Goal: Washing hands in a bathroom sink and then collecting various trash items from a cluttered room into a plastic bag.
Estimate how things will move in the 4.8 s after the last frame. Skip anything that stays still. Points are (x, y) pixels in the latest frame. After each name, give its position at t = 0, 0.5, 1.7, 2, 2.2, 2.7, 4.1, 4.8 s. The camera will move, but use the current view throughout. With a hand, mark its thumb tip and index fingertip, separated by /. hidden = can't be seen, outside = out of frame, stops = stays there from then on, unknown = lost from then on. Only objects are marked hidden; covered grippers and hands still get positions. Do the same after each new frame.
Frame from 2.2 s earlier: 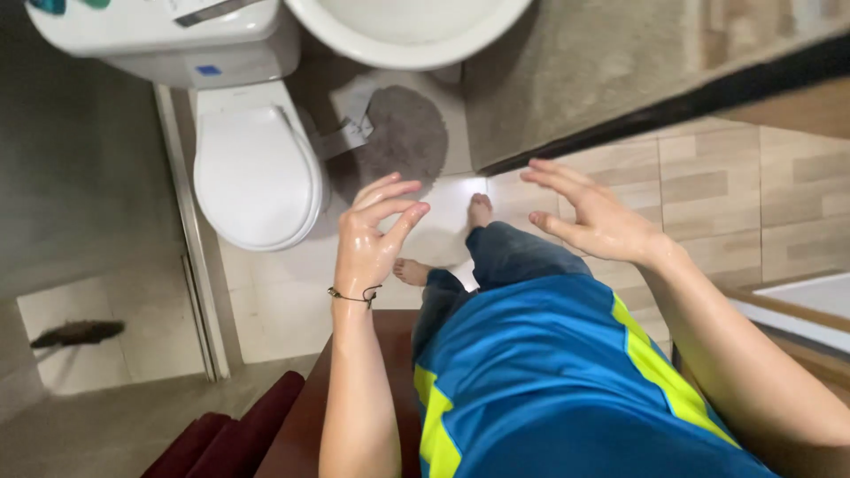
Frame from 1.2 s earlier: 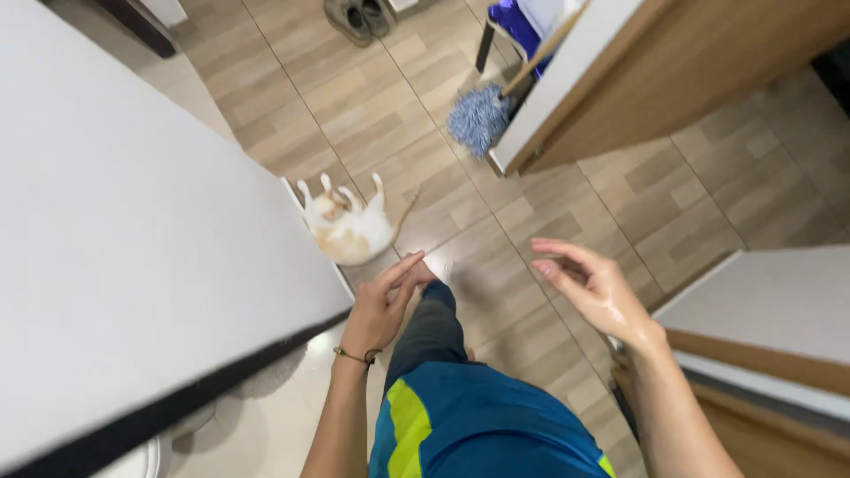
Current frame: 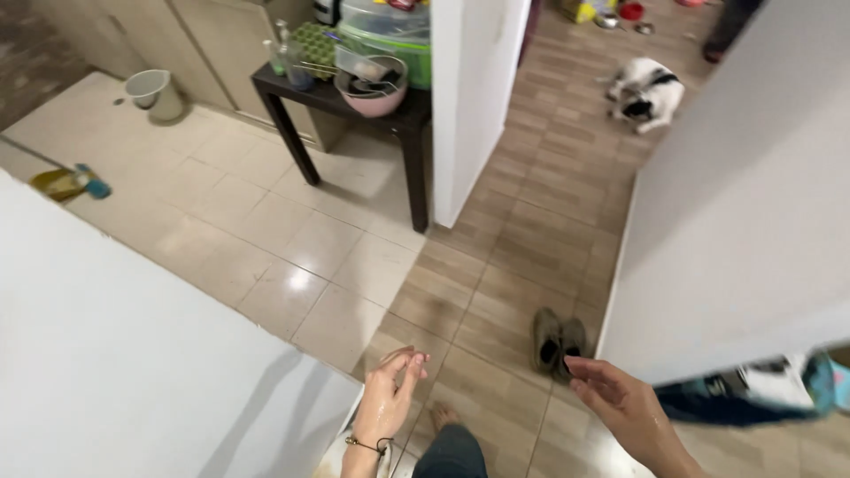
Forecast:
left hand: (421, 355)/(424, 360) (376, 202)/(379, 203) (161, 63)/(163, 64) (156, 15)/(160, 17) outside outside outside outside
right hand: (578, 384)/(568, 364) (497, 208)/(491, 206) (259, 56)/(262, 63) (235, 39)/(237, 43) outside outside outside (215, 31)/(233, 32)

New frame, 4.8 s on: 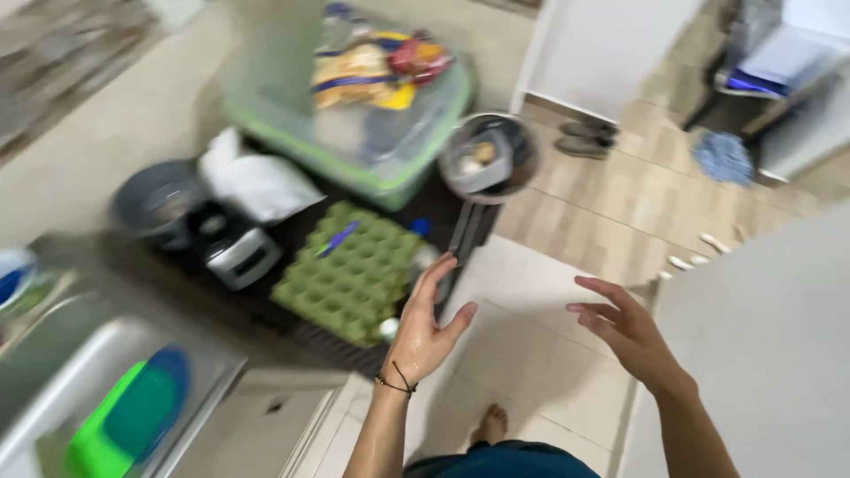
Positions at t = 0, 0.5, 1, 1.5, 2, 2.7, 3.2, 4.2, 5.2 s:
left hand: (468, 307)/(448, 259) (628, 190)/(617, 163) (716, 59)/(716, 45) (847, 8)/outside outside outside outside outside outside
right hand: (583, 318)/(579, 282) (743, 232)/(740, 217) (785, 130)/(779, 129) outside outside outside outside outside outside

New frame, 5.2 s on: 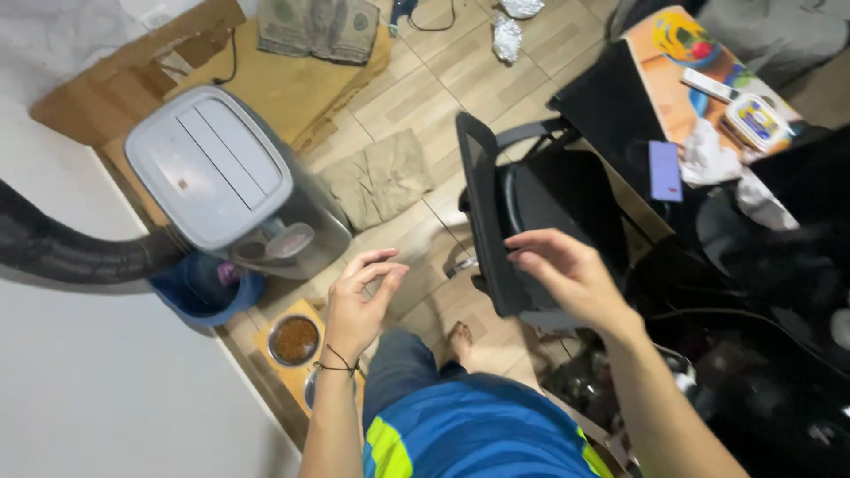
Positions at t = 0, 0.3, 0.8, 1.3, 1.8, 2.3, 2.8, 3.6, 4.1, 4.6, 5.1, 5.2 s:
left hand: (397, 275)/(400, 268) (340, 168)/(347, 168) (300, 22)/(300, 10) outside outside outside outside outside outside outside outside outside
right hand: (523, 259)/(511, 244) (482, 158)/(475, 145) (442, 33)/(439, 23) outside outside outside outside outside outside outside outside outside

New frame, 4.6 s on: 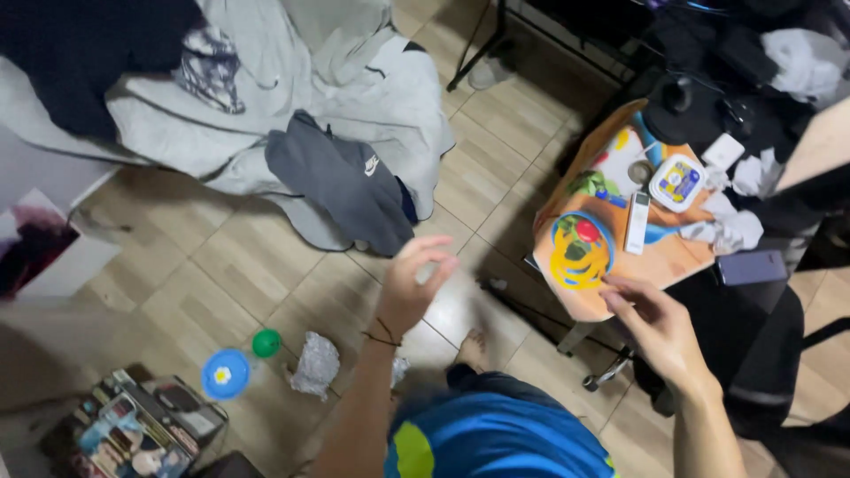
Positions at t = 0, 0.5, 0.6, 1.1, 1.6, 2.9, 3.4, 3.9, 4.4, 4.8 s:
white plastic bag: (804, 64) (804, 64) (804, 64) (804, 64) (804, 64) outside outside (405, 15) outside outside
left hand: (453, 267)/(450, 263) (411, 159)/(414, 158) (404, 125)/(403, 123) (420, 16)/(415, 2) outside outside (442, 31)/(431, 48) (387, 55)/(402, 67) (410, 19)/(390, 17) (329, 69)/(330, 67)
right hand: (612, 305)/(607, 285) (552, 162)/(544, 149) (540, 143)/(533, 133) (558, 75)/(553, 67) (701, 63)/(698, 61) outside outside (436, 34)/(427, 21) outside outside

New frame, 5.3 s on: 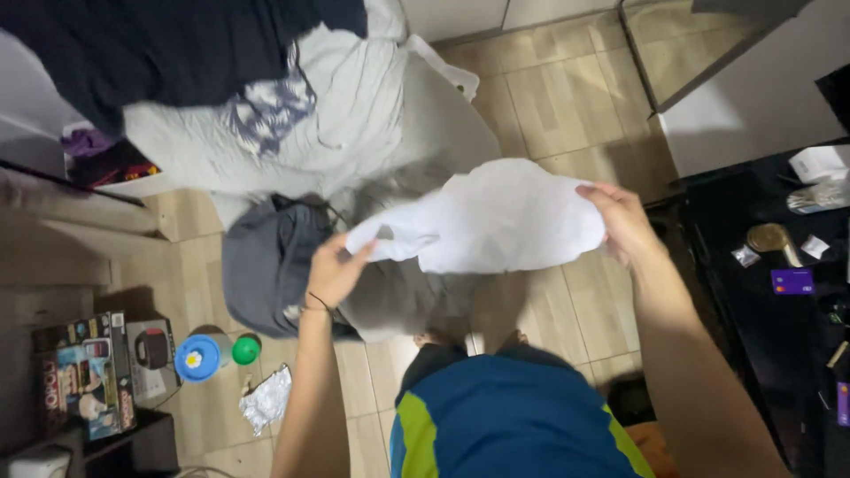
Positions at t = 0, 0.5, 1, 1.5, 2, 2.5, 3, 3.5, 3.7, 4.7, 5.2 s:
white plastic bag: (494, 222) (518, 204) (590, 136) (560, 67) outside outside outside outside outside (514, 116) (495, 119)
white foam takeout container: (448, 69) (448, 69) (448, 69) (448, 69) (448, 69) (448, 69) (448, 69) (448, 69) (448, 69) (448, 69) (424, 75)
left hand: (374, 247)/(367, 237) (448, 169)/(459, 176) (515, 92)/(505, 108) (501, 47)/(493, 45) (453, 16)/(450, 20) (465, 7)/(463, 21) (487, 32)/(468, 38) (528, 15)/(491, 39) outside (496, 102)/(488, 110) (485, 124)/(477, 136)
right hand: (582, 192)/(575, 191) (581, 197)/(582, 183) (644, 130)/(651, 127) (615, 80)/(620, 60) outside outside outside outside outside/(540, 1) (449, 45)/(449, 50) (437, 60)/(429, 58)

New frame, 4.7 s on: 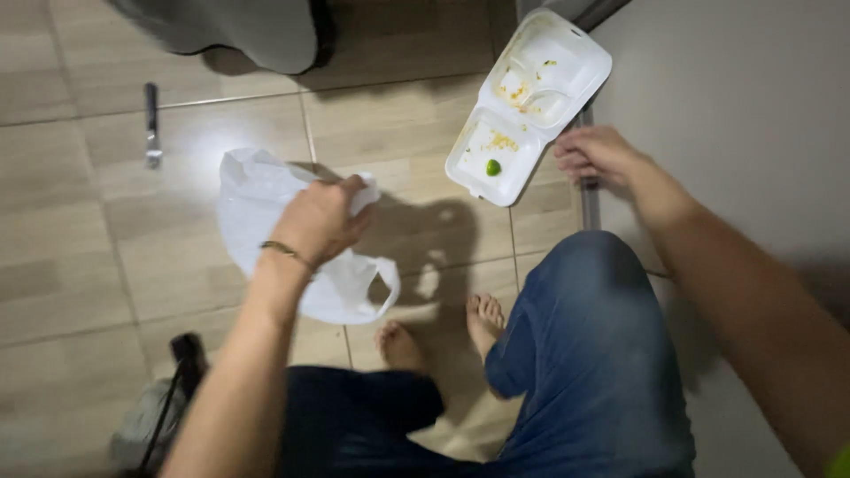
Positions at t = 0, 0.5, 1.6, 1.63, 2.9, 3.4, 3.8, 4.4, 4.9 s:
white plastic bag: (295, 246) (341, 212) (333, 213) (333, 214) (313, 221) (316, 238) (303, 227) (178, 303) hidden
white foam takeout container: (527, 109) (531, 114) (466, 166) (466, 164) (419, 45) (352, 186) hidden hidden hidden
left hand: (370, 209)/(361, 187) (345, 186)/(328, 168) (340, 183)/(323, 173) (338, 183)/(322, 170) (284, 118)/(307, 128) (288, 137)/(287, 113) (281, 129)/(298, 112) (31, 263)/(98, 240) unknown
right hand: (566, 135)/(557, 139) (554, 134)/(562, 123) (507, 202)/(510, 184) (502, 201)/(510, 188) (442, 128)/(473, 67) (389, 217)/(372, 149) (312, 197)/(298, 180) (355, 308)/(295, 241) unknown

